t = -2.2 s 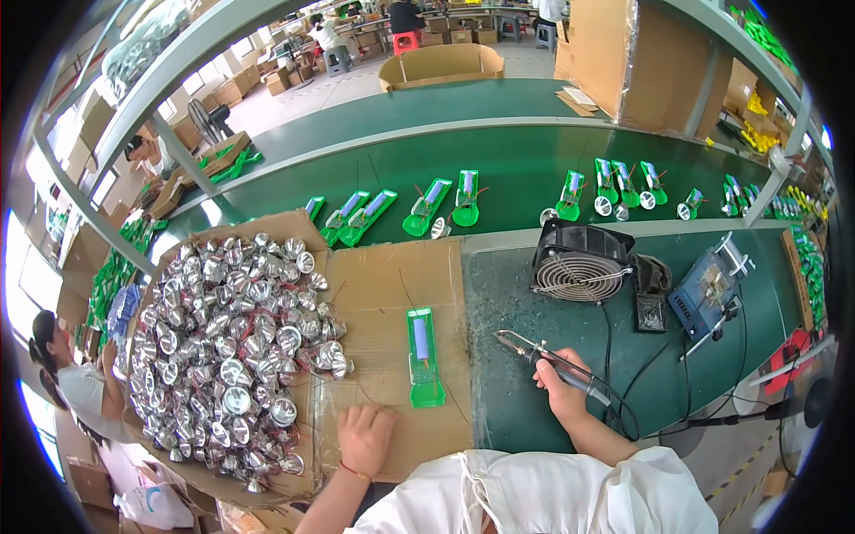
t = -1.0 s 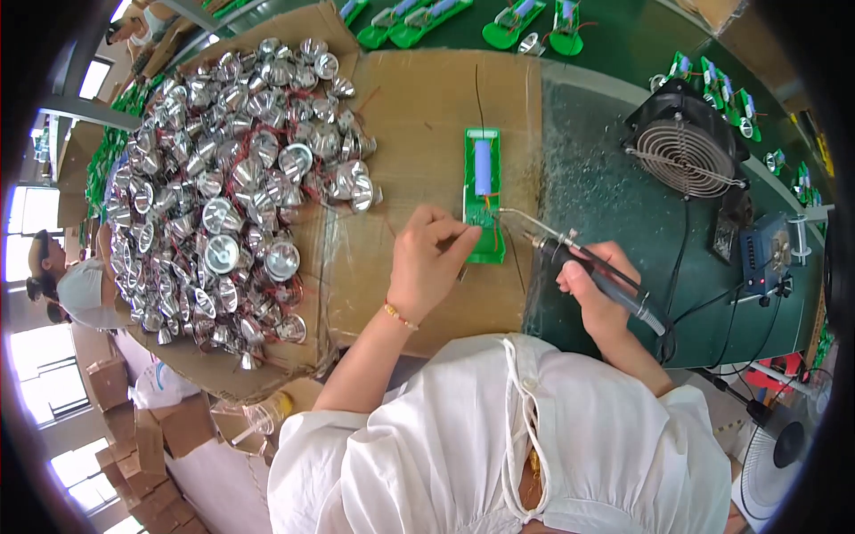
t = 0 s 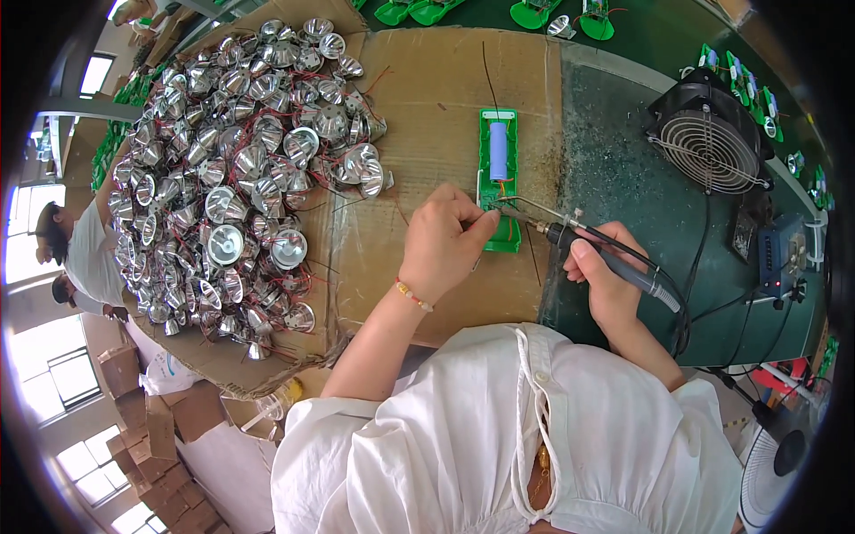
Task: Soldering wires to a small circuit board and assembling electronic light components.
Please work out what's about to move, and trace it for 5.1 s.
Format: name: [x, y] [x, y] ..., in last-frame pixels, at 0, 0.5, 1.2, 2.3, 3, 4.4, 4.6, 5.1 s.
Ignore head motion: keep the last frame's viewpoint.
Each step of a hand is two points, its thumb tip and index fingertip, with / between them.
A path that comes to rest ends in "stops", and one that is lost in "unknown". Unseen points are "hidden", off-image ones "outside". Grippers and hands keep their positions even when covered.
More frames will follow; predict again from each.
soldering iron: [605, 259] [619, 264] [609, 271] [606, 262] [647, 233] [632, 263] [642, 251] [650, 256]
green lamp housing with battery: [500, 179] [500, 179] [500, 179] [500, 179] [499, 182] outside stops
green lamp housing with battery: [534, 12] [534, 12] [534, 12] [534, 12] [534, 12] [555, 63] [517, 158] [509, 185]
silver reflector cup with wires: hidden hidden [476, 271] [472, 258] hidden [541, 9] stops
left hand: [493, 215]/[481, 224] [495, 226]/[482, 225] [483, 224]/[477, 224] [486, 240]/[489, 212] [503, 230]/[491, 206] [519, 83]/[511, 77] [493, 205]/[481, 201] [396, 215]/[409, 198]
right hand: [578, 242]/[580, 236] [593, 248]/[593, 242] [583, 253]/[586, 247] [576, 242]/[578, 237] [648, 232]/[642, 228] [610, 250]/[617, 245] [627, 241]/[630, 234] [636, 237]/[637, 231]

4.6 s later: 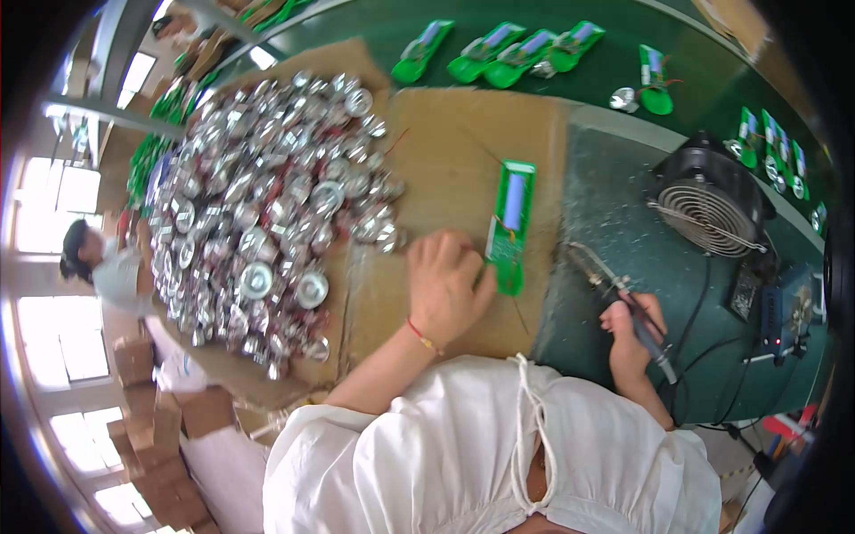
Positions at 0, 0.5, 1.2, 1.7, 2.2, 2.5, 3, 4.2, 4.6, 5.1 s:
soldering iron: [631, 311] [636, 317] [603, 355] [596, 352] [607, 349] [610, 351] [612, 352] [613, 341] [626, 345] [628, 334]
green lamp housing with battery: [510, 227] [504, 250] [504, 250] [504, 250] [504, 250] [504, 250] [504, 250] [504, 250] [504, 250] [575, 177]
silver reflector cup with wires: [389, 239] [384, 238] [435, 271] [473, 296] [470, 293] [468, 293] [439, 284] [464, 291] [464, 293] [522, 244]
left hand: [489, 267]/[478, 263] [405, 270]/[417, 256] [449, 261]/[443, 253] [490, 291]/[483, 289] [491, 288]/[483, 288] [487, 289]/[480, 284] [422, 298]/[421, 286] [486, 285]/[479, 291] [484, 285]/[476, 287] [537, 198]/[528, 204]
right hand: [616, 301]/[620, 295] [623, 299]/[626, 292] [583, 337]/[589, 328] [569, 332]/[577, 323] [585, 327]/[590, 321] [589, 329]/[593, 322] [590, 331]/[595, 323] [588, 320]/[594, 312] [607, 320]/[609, 313] [605, 314]/[608, 311]

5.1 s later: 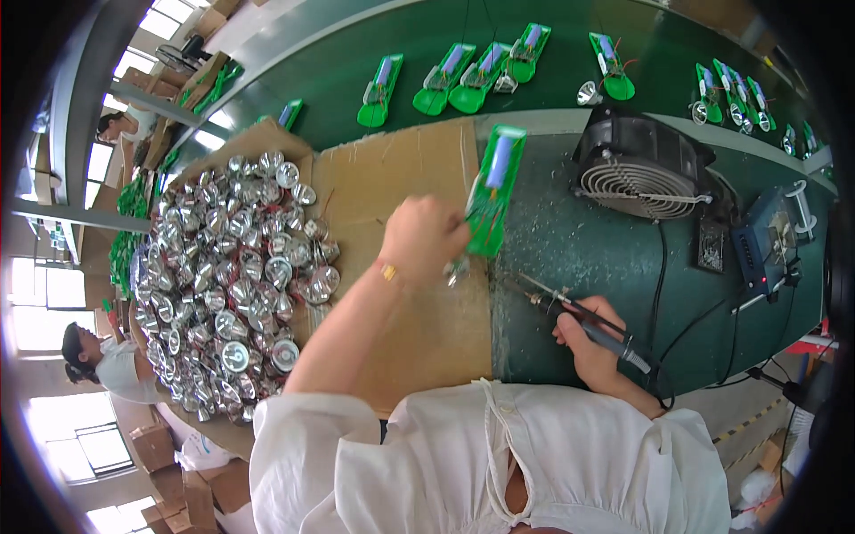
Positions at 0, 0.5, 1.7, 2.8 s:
soldering iron: [590, 328] [580, 329] [586, 309] [587, 304]
green lamp housing with battery: [493, 191] [572, 72] stops
silver reflector cup with wires: [456, 272] [527, 101] stops
left hand: [461, 222]/[456, 231] [470, 86]/[461, 67] [366, 333]/[337, 307] [344, 294]/[321, 279]
right hand: [559, 315]/[564, 311] [549, 322]/[559, 313] [558, 296]/[563, 296] [564, 293]/[569, 292]

